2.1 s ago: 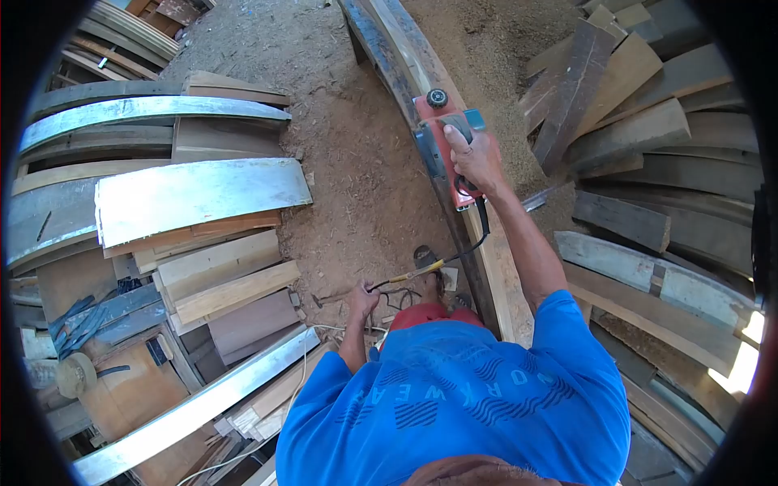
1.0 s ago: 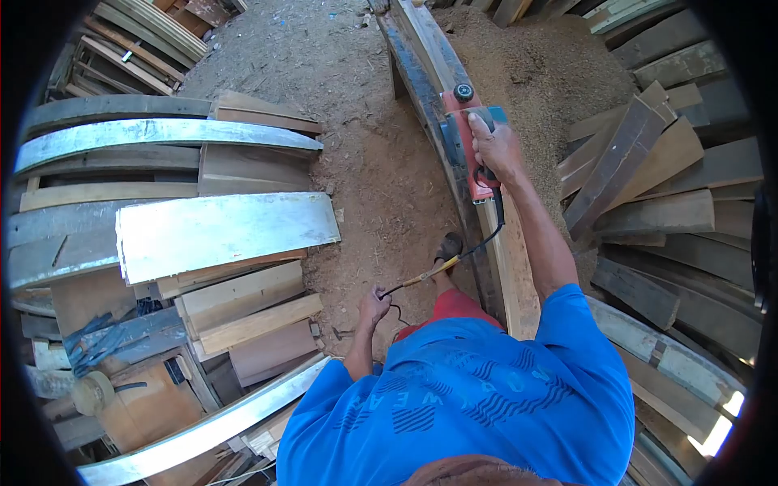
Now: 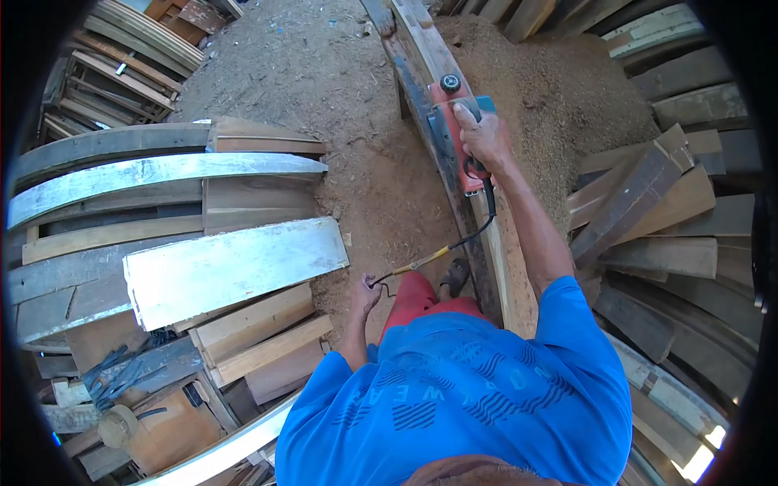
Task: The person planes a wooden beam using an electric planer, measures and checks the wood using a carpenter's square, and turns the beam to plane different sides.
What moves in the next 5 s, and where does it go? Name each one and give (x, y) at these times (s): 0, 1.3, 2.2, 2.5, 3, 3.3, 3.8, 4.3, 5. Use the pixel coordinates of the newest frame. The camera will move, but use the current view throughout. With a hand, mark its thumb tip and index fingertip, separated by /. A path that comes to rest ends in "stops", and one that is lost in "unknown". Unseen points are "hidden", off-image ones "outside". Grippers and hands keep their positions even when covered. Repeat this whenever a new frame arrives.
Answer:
red and teal electric planer: (461, 131) (410, 17) outside (505, 95) (547, 334) (499, 433) (445, 466) (419, 479) outside
long wooden beam with notched end: (483, 213) (483, 213) (483, 213) (483, 213) (478, 204) (503, 322) (514, 432) (513, 461) (514, 466)
black power cord with yellow tape: (428, 259) (419, 192) (438, 142) (459, 226) (442, 315) (440, 346) (436, 387) (433, 418) hidden
left hand: (379, 285)/(371, 277) (372, 185)/(366, 184) (372, 140)/(360, 138) (416, 61)/(411, 67) (482, 189)/(474, 185) (487, 369)/(506, 362) (505, 412)/(522, 416) (507, 457)/(517, 463) (509, 466)/(520, 462)
right hand: (456, 105)/(464, 135) outside/(410, 11) outside (526, 75)/(511, 85) (566, 365)/(559, 347) (507, 456)/(503, 445) outside/(445, 477) outside outside

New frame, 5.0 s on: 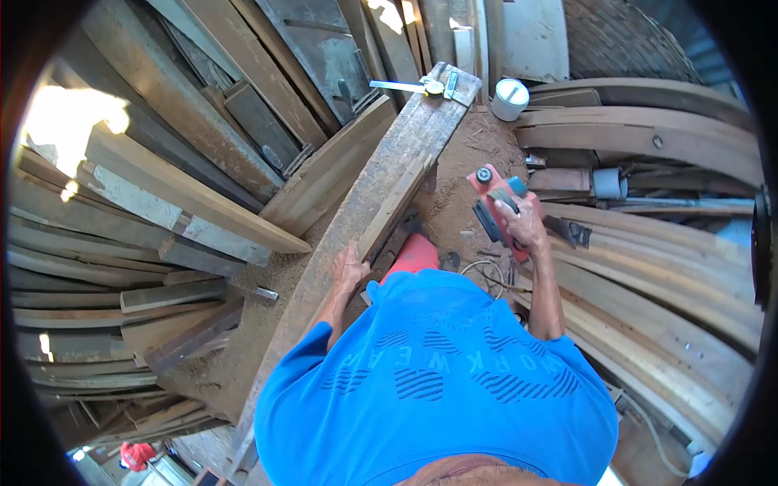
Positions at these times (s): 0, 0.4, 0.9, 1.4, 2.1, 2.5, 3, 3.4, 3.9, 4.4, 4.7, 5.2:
red and teal electric planer: (502, 210) (438, 118) (403, 115) (408, 127) stops
long wooden beam with notched end: (368, 243) (336, 296) (345, 269) (343, 277) (342, 299) (351, 289) (394, 298) (441, 323) (522, 338) (497, 331) (505, 331) (494, 330)
steel carpenter's square with dark handle: (407, 86) (407, 86) (407, 86) (407, 86) (404, 89) (408, 90) (429, 78) (339, 159) (549, 343) (534, 341) (498, 381) (483, 386)
left hand: (367, 262)/(355, 246) (367, 264)/(356, 248) (374, 249)/(336, 267) (390, 194)/(394, 202) (400, 194)/(399, 208) (407, 189)/(404, 199) (455, 223)/(450, 222) (508, 244)/(493, 234) (582, 258)/(559, 248) (564, 254)/(538, 252) (576, 251)/(543, 270) (565, 250)/(545, 239)
right hand: (497, 203)/(503, 209) (435, 122)/(443, 123) (406, 116)/(419, 124) (423, 81)/(420, 72) (436, 95)/(417, 82) (455, 86)/(437, 86) (440, 75)/(433, 69) (396, 102)/(387, 106) (535, 298)/(533, 304) (524, 292)/(522, 297) (481, 336)/(477, 343) (462, 342)/(458, 348)

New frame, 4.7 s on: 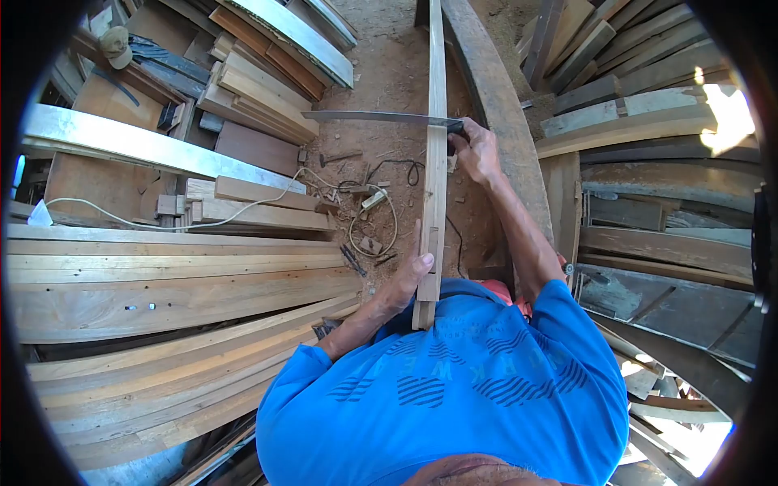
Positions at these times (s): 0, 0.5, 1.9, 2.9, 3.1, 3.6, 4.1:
long wooden beam with notched end: (436, 152) (442, 149) (488, 84) (619, 31) (654, 48) (628, 12) outside
steel carpenter's square with dark handle: (391, 118) (396, 109) (559, 149) (498, 99) (367, 52) outside outside
left hand: (427, 258)/(421, 233) (429, 257)/(439, 260) (462, 133)/(513, 153) (492, 121)/(486, 105) (353, 84)/(349, 80) outside outside
right hand: (452, 136)/(452, 129) (457, 127)/(457, 121) (560, 135)/(550, 135) (630, 133)/(679, 100) (643, 139)/(686, 108) (647, 114)/(694, 80) (608, 130)/(672, 82)

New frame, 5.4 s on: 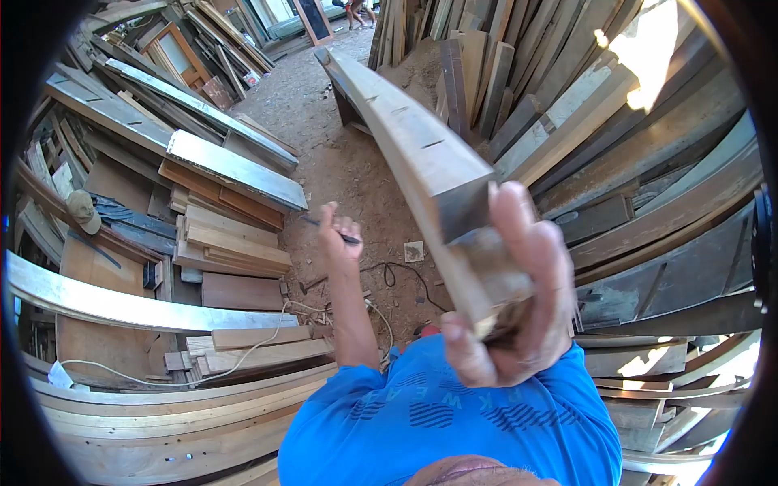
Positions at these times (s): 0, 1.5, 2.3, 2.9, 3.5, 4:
long wooden beam with notched end: (419, 164) (469, 149) (445, 212) (436, 221) (433, 194) (423, 191)
steel carpenter's square with dark handle: (331, 230) (427, 193) (433, 300) (439, 287) (370, 182) (392, 122)
left hand: (322, 207)/(332, 206) (438, 165)/(450, 162) (441, 283)/(446, 284) (454, 284)/(449, 288) (356, 212)/(353, 214) (375, 133)/(372, 133)
right hand: (449, 330)/(545, 207) (539, 283)/(608, 173) (514, 326)/(523, 313) (508, 328)/(512, 323) (500, 281)/(508, 268) (456, 230)/(468, 226)

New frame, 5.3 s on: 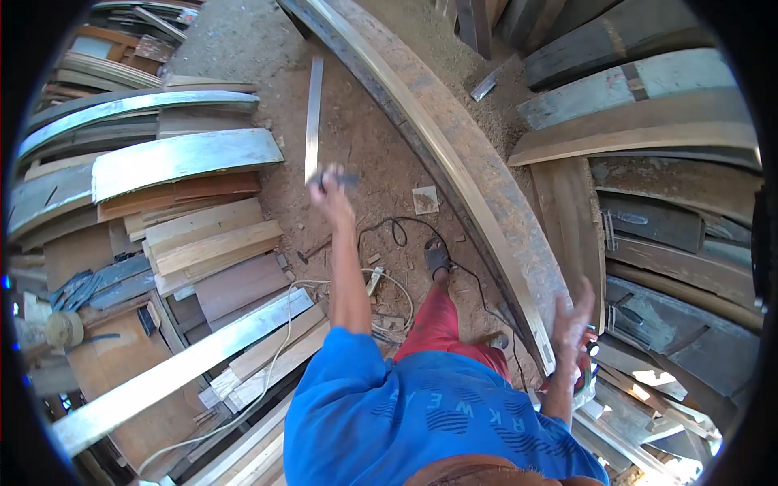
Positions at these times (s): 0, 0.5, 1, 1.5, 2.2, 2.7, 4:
red and teal electric planer: (585, 358) (572, 368) (544, 435) (479, 400) (481, 386) (482, 383) (471, 355)
steel carpenter's square with dark handle: (314, 131) (449, 361) (415, 369) (421, 358) (438, 342) (438, 340) (408, 345)
black power cord with yellow tape: (401, 227) (401, 227) (487, 455) (471, 323) (476, 334) (479, 341) (452, 381)
left hand: (326, 175)/(322, 171) (444, 363)/(437, 362) (421, 379)/(411, 361) (417, 382)/(411, 363) (426, 371)/(426, 361) (427, 371)/(426, 359) (428, 386)/(431, 381)
right hand: (559, 295)/(585, 280) (571, 384)/(573, 377) (539, 449)/(541, 444) (478, 402)/(481, 399) (483, 384)/(485, 382) (485, 385)/(488, 382) (496, 402)/(481, 379)

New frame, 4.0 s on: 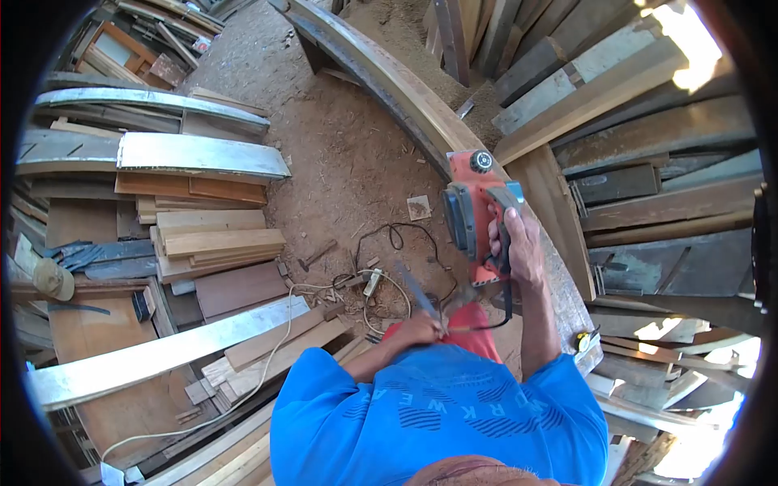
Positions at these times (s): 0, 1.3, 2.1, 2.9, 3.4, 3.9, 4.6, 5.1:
red and teal electric planer: (480, 213) (389, 53) (352, 24) (332, 16) (322, 9) (366, 8) (408, 29) (424, 49)
steel carpenter's square with dark handle: (417, 295) (337, 201) (346, 178) (336, 173) (319, 176) (274, 83) (380, 42) (332, 93)
black power cord with yellow tape: (462, 329) (429, 198) (377, 65) (358, 54) (345, 51) (370, 60) (410, 73) (440, 106)
left hand: (439, 336)/(442, 333) (344, 207)/(345, 199) (356, 177)/(351, 178) (346, 172)/(341, 175) (334, 178)/(325, 177) (276, 102)/(274, 104) (357, 57)/(357, 54) (330, 119)/(330, 123)
right hand: (509, 207)/(493, 213) (394, 57)/(401, 73) (357, 29)/(365, 41) (336, 15)/(342, 24) (321, 1)/(323, 8) (395, 13)/(395, 25) (427, 42)/(430, 58) (442, 64)/(441, 80)

